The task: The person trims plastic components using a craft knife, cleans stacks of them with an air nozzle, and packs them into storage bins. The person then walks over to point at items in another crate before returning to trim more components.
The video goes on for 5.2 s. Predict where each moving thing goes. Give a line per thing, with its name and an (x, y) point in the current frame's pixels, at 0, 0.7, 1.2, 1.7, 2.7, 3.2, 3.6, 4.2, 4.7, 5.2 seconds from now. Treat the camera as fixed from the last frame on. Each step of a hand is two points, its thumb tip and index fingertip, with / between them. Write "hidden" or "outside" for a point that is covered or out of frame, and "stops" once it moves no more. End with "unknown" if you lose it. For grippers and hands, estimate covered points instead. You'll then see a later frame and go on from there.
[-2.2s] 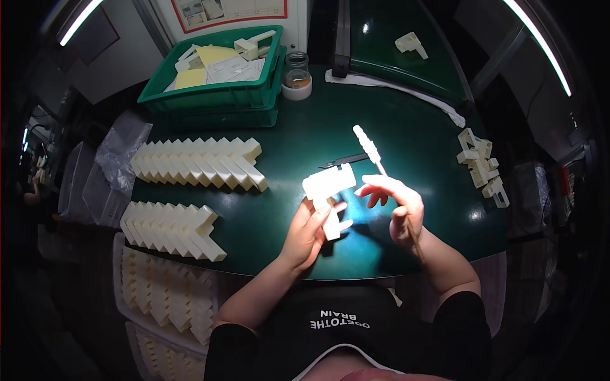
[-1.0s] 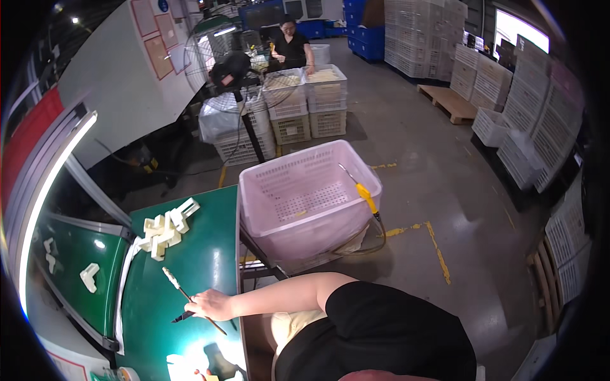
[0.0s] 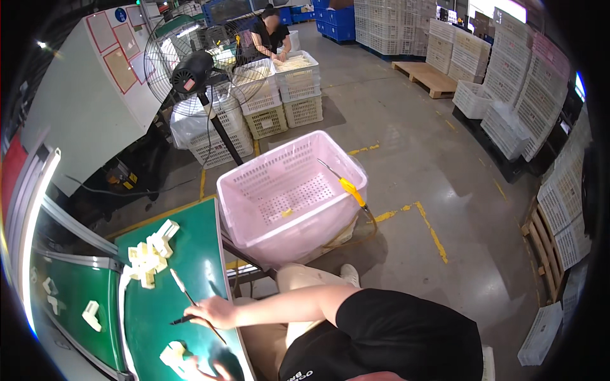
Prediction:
white L-shaped plastic component: (173, 356) (172, 342) (171, 332) (171, 332) hidden hidden hidden hidden hidden hidden
black craft knife: (186, 319) (288, 211) (440, 163) (407, 103) (325, 52) (290, 56) (266, 65) stops
thin metal file with white wrapped tip: (195, 305) (295, 207) (446, 177) (386, 102) (328, 51) (293, 53) (269, 63) (270, 64) stops
left hand: (180, 348)/(159, 340) (176, 289)/(164, 280) (341, 264)/(341, 266) (359, 167)/(360, 172) (317, 84)/(317, 87) (256, 91)/(251, 99) (254, 91)/(252, 95) stops
right hand: (194, 322)/(191, 314) (286, 214)/(281, 220) (442, 164)/(435, 171) (408, 102)/(405, 109) (325, 50)/(325, 54) (290, 56)/(290, 58) (268, 64)/(267, 64) (268, 65)/(268, 66) stops

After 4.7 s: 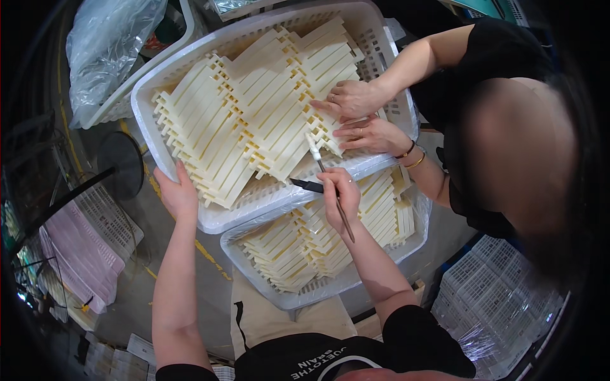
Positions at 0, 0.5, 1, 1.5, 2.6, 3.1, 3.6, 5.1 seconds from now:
black craft knife: (311, 186) (301, 179) (272, 251) (248, 257) (229, 230) (236, 233) (279, 287) (298, 209)
thin metal file with white wrapped tip: (329, 185) (319, 179) (280, 239) (256, 246) (243, 226) (246, 228) (290, 283) (311, 208)
left hand: (179, 163)/(165, 163) (180, 165)/(167, 167) (171, 165)/(173, 161) (166, 165)/(176, 155) (171, 169)/(177, 161) (167, 168)/(170, 162) (170, 159)/(170, 153) (179, 180)/(179, 182)
right hand: (325, 182)/(322, 179) (320, 172)/(314, 172) (278, 236)/(271, 237) (254, 244)/(247, 243) (236, 219)/(232, 223) (239, 219)/(234, 224) (282, 278)/(277, 283) (307, 206)/(299, 203)

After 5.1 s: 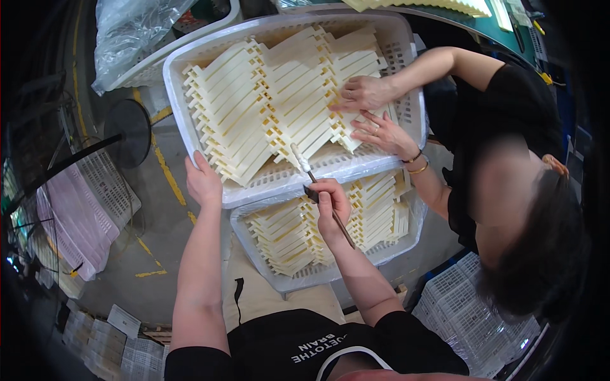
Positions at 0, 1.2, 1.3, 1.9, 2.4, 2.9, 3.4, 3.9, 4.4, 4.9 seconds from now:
black craft knife: (312, 194) (214, 150) (214, 151) (207, 170) (237, 101) (252, 80) (244, 75) (241, 83) (233, 76) (220, 69)
thin metal file with white wrapped tip: (323, 195) (241, 149) (242, 153) (239, 178) (260, 115) (271, 92) (266, 86) (265, 95) (256, 87) (243, 74)
left hand: (197, 152)/(195, 155) (205, 162)/(201, 163) stops
right hand: (320, 192)/(313, 189) (229, 141)/(227, 137) (227, 144)/(225, 140) (220, 167)/(219, 163) (248, 107)/(249, 102) (263, 83)/(263, 82) (260, 73)/(259, 76) (257, 80)/(254, 84) (249, 75)/(250, 78) (238, 66)/(243, 70)

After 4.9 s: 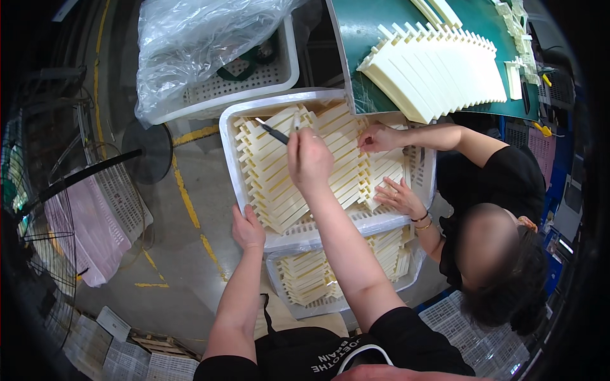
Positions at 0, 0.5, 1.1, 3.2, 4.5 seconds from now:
black craft knife: (276, 134) (256, 135) (284, 138) (209, 368) hidden
thin metal file with white wrapped tip: (297, 143) (269, 149) (308, 152) (214, 369) hidden
left hand: (247, 205)/(241, 205) (246, 205)/(239, 204) (247, 205)/(238, 204) (220, 343)/(220, 336) (123, 324)/(118, 320)
right hand: (294, 135)/(297, 139) (278, 122)/(284, 130) (298, 133)/(304, 144) (206, 368)/(212, 368) unknown

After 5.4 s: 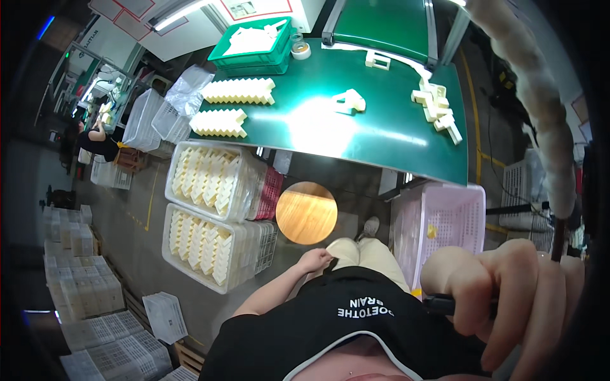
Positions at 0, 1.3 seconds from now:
white L-shaped plastic component: (352, 100) (308, 105)
black craft knife: (441, 304) (309, 112)
thin metal file with white wrapped tip: (558, 238) (319, 107)
left hand: (329, 257)/(328, 256) (310, 114)/(314, 106)
right hand: (532, 322)/(530, 328) (316, 101)/(315, 103)

